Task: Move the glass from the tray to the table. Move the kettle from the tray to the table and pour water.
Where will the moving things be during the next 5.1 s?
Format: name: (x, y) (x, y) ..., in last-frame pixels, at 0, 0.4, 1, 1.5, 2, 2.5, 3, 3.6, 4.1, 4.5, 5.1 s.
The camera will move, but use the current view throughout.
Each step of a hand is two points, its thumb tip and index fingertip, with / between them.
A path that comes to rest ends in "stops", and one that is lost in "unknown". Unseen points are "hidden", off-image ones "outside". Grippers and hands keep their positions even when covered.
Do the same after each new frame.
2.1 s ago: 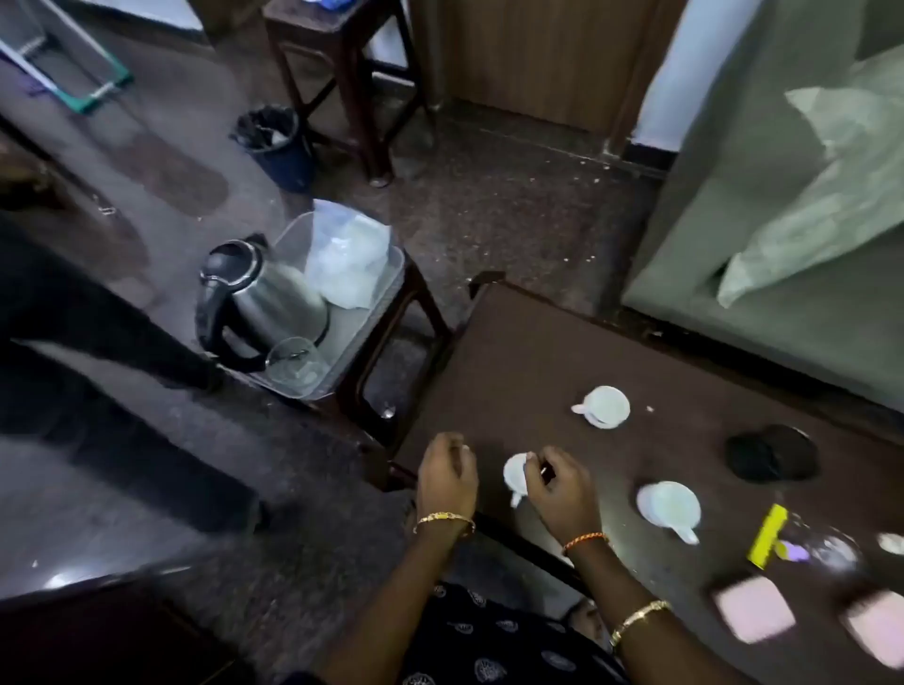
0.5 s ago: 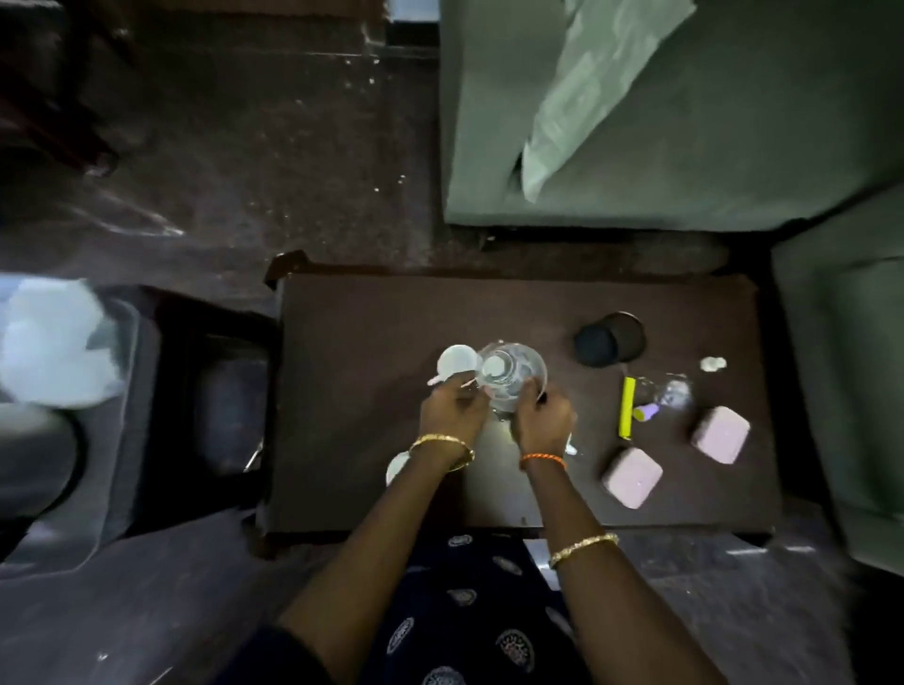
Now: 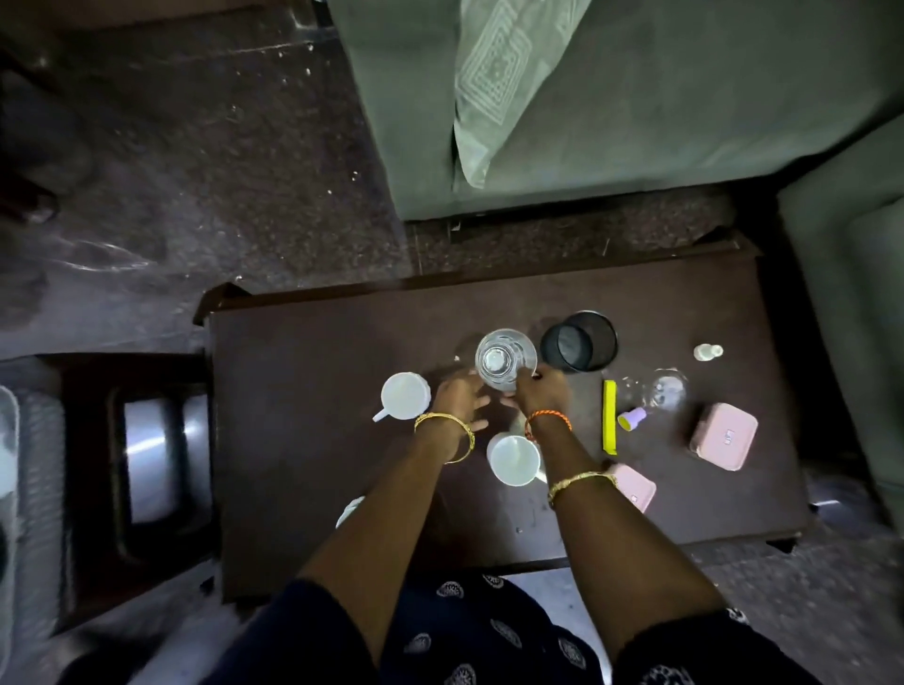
steel kettle with black handle: outside outside outside outside outside outside (241, 520) (560, 458) (583, 428) (593, 441) (619, 443)
left hand: (480, 376)/(496, 373) (470, 390)/(472, 374) outside outside outside outside (125, 572)/(141, 579) (521, 543)/(490, 485) (555, 502)/(527, 482) (563, 499)/(551, 515) (591, 504)/(575, 525)
right hand: (523, 367)/(523, 374) (515, 373)/(519, 380) (192, 490)/(199, 537) outside outside outside outside (584, 469)/(579, 516) (559, 369)/(571, 417) (548, 380)/(575, 436) (574, 383)/(590, 425)

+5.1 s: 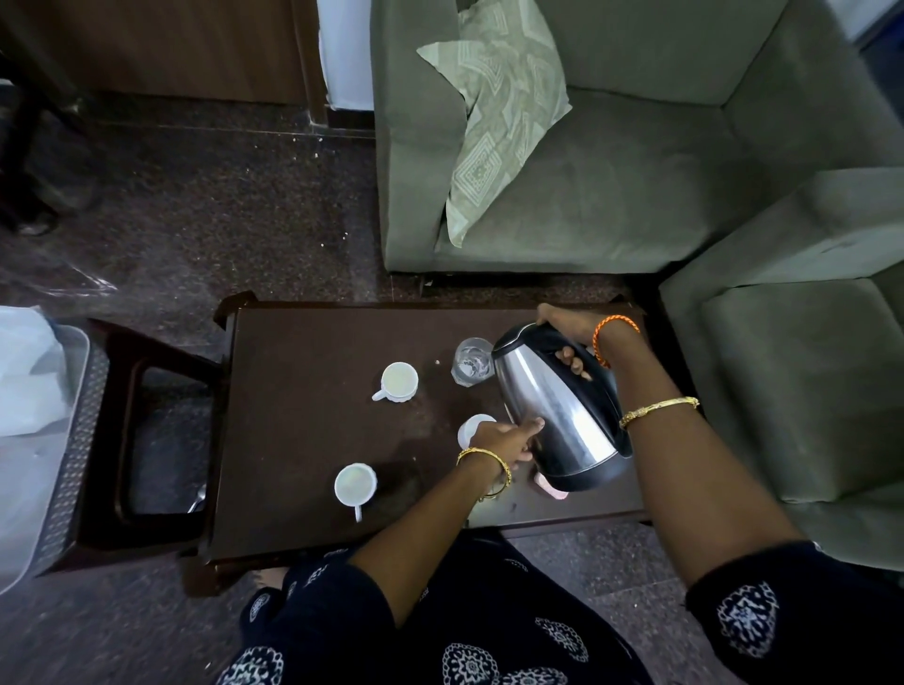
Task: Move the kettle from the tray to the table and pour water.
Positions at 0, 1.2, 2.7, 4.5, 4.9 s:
steel kettle with black handle: (558, 405) (560, 403) (340, 435) outside outside
left hand: (543, 419)/(532, 437) (543, 416)/(536, 437) (214, 493)/(217, 496) unknown
right hand: (538, 318)/(545, 353) (527, 318)/(553, 344) (363, 419)/(369, 460) outside outside

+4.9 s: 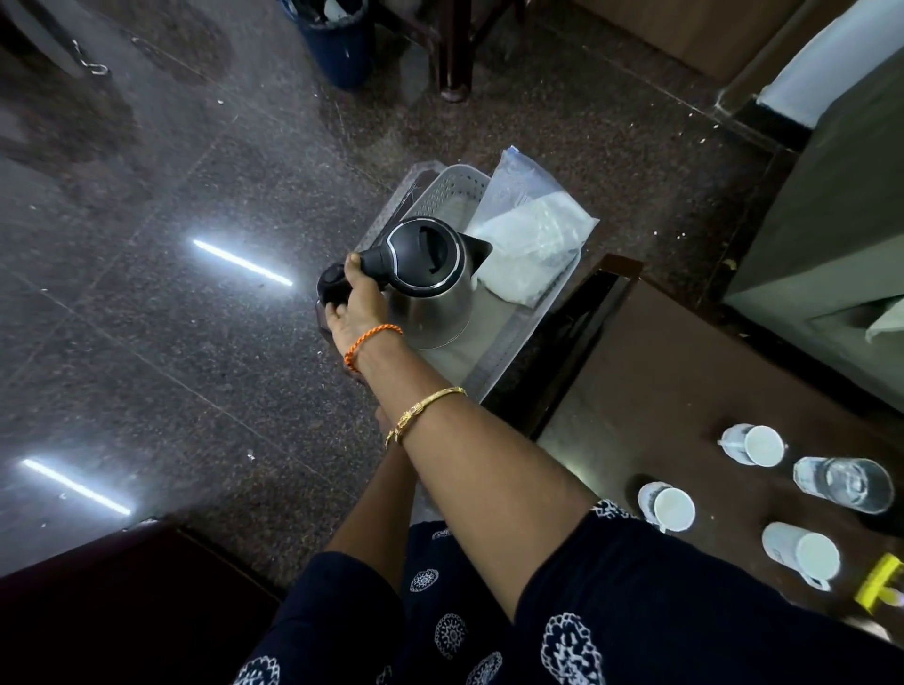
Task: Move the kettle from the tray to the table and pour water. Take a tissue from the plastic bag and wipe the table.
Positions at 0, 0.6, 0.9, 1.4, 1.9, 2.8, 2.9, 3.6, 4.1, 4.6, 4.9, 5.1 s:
steel kettle with black handle: (421, 278) (392, 284) stops
clear plastic bag with blue zip: (528, 232) (528, 232) (527, 218) (517, 227) (561, 209) (716, 465) (729, 473) (801, 497) (766, 489) (663, 381) (664, 395) (660, 400)
white tissue: hidden hidden hidden hidden hidden (768, 505) (783, 509) (890, 552) outside (903, 537) (885, 498) (889, 497)
right hand: (338, 256)/(342, 265) (566, 253)/(555, 259) (562, 228)/(603, 201) (535, 268)/(556, 252) (572, 275)/(582, 259) (792, 526)/(816, 542) (822, 541)/(841, 551) (856, 563)/(865, 588) outside outside outside outside

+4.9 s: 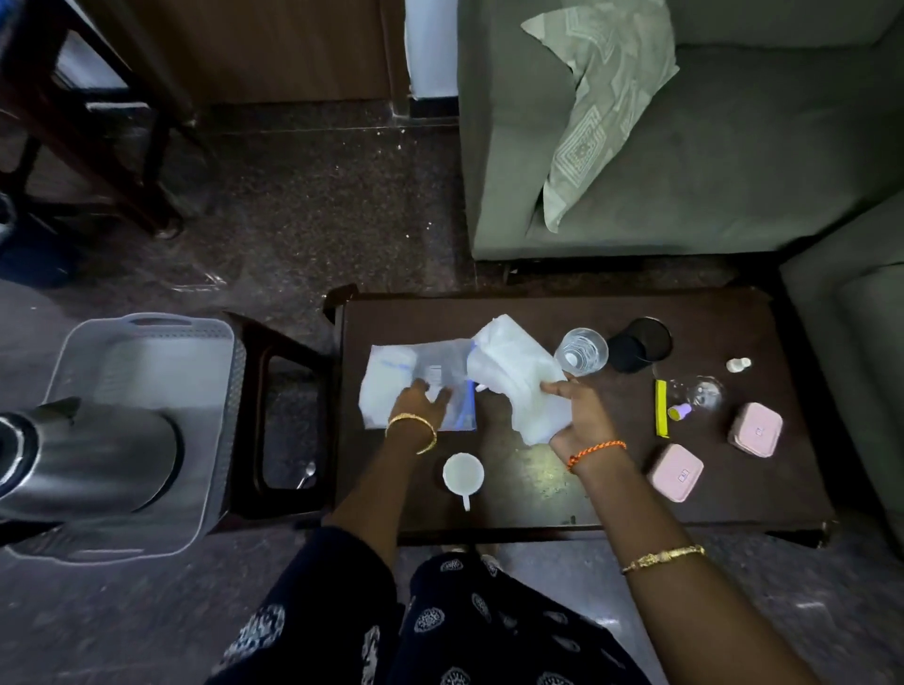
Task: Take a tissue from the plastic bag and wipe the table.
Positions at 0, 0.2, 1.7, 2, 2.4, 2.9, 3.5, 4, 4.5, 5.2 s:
white tissue: (518, 377) (520, 374) (699, 394) (716, 402) (707, 409) (684, 389) (686, 386) (704, 382) (701, 359) (710, 390)
left hand: (448, 388)/(430, 392) (480, 375)/(508, 388) (643, 366)/(649, 379) (698, 392)/(685, 387) (685, 392)/(665, 389) (674, 376)/(650, 374) (669, 372)/(645, 372) (700, 372)/(674, 368) (693, 368)/(676, 373) (674, 364)/(684, 365)
right hand: (539, 386)/(536, 367) (538, 391)/(537, 365) (730, 379)/(706, 375) (745, 380)/(716, 379) (723, 402)/(716, 393) (702, 388)/(690, 382) (715, 366)/(702, 376) (713, 362)/(718, 355) (687, 363)/(701, 368) (738, 362)/(757, 362)

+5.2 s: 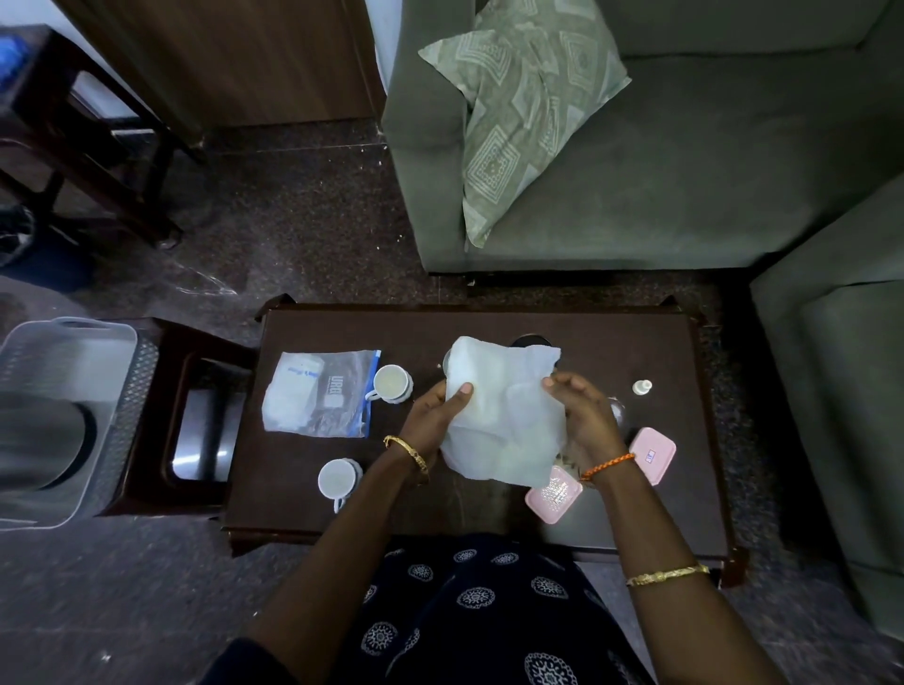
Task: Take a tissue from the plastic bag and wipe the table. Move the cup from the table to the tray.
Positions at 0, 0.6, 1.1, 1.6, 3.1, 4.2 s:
white tissue: (501, 411) (511, 420) (521, 437) (527, 402) (538, 349) (540, 352)
left hand: (469, 383)/(479, 385) (486, 415)/(478, 405) (513, 437)/(503, 419) (508, 400)/(499, 395) (520, 351)/(513, 343) (346, 488)/(350, 490)
right hand: (540, 385)/(546, 385) (525, 408)/(522, 390) (529, 431)/(531, 413) (542, 400)/(552, 395) (550, 351)/(558, 346) (385, 465)/(388, 466)

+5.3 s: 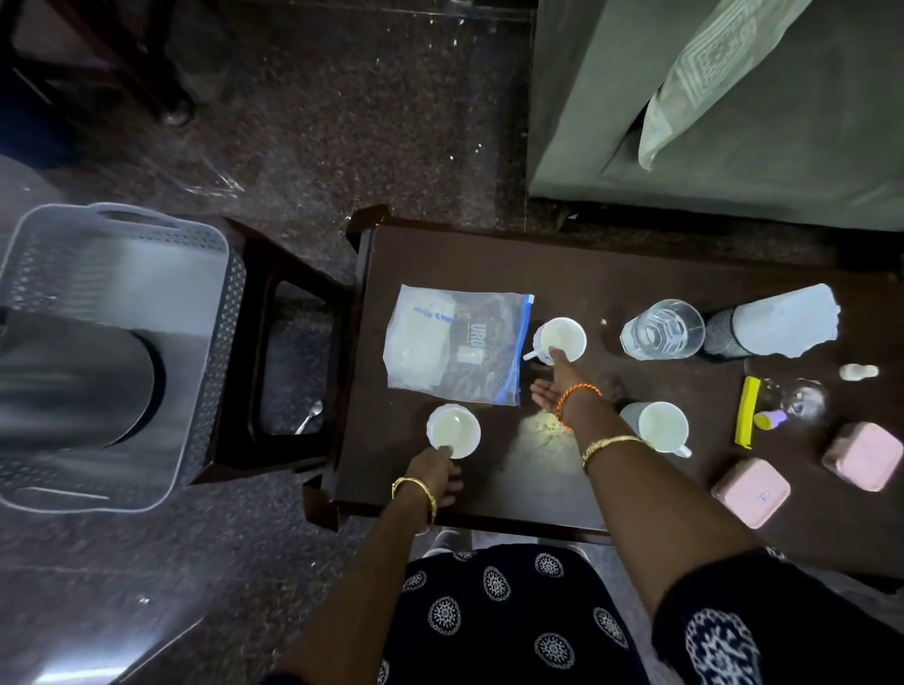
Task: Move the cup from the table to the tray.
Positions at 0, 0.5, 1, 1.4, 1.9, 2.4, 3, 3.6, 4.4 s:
small white cup: (453, 431) (415, 407) (164, 250) (160, 257) (170, 263) (163, 269) stops
small white cup: (559, 342) (569, 352) (195, 234) (152, 250) (170, 257) (155, 257) stops
larger white mug: (657, 427) (657, 427) (657, 427) (657, 427) (657, 427) (657, 427) (657, 427) (646, 429) (275, 277)
left hand: (450, 448)/(456, 459) (405, 425)/(422, 436) (126, 268)/(168, 282) (133, 274)/(169, 281) (132, 276)/(152, 291) (131, 265)/(109, 286) (573, 421)/(573, 422) (646, 439)/(633, 424) (234, 290)/(226, 272)
right hand: (546, 343)/(538, 363) (566, 373)/(565, 374) (226, 231)/(230, 233) (177, 235)/(195, 242) (196, 245)/(217, 258) (209, 227)/(226, 243) (633, 379)/(623, 388) (674, 440)/(673, 452) (285, 284)/(295, 302)

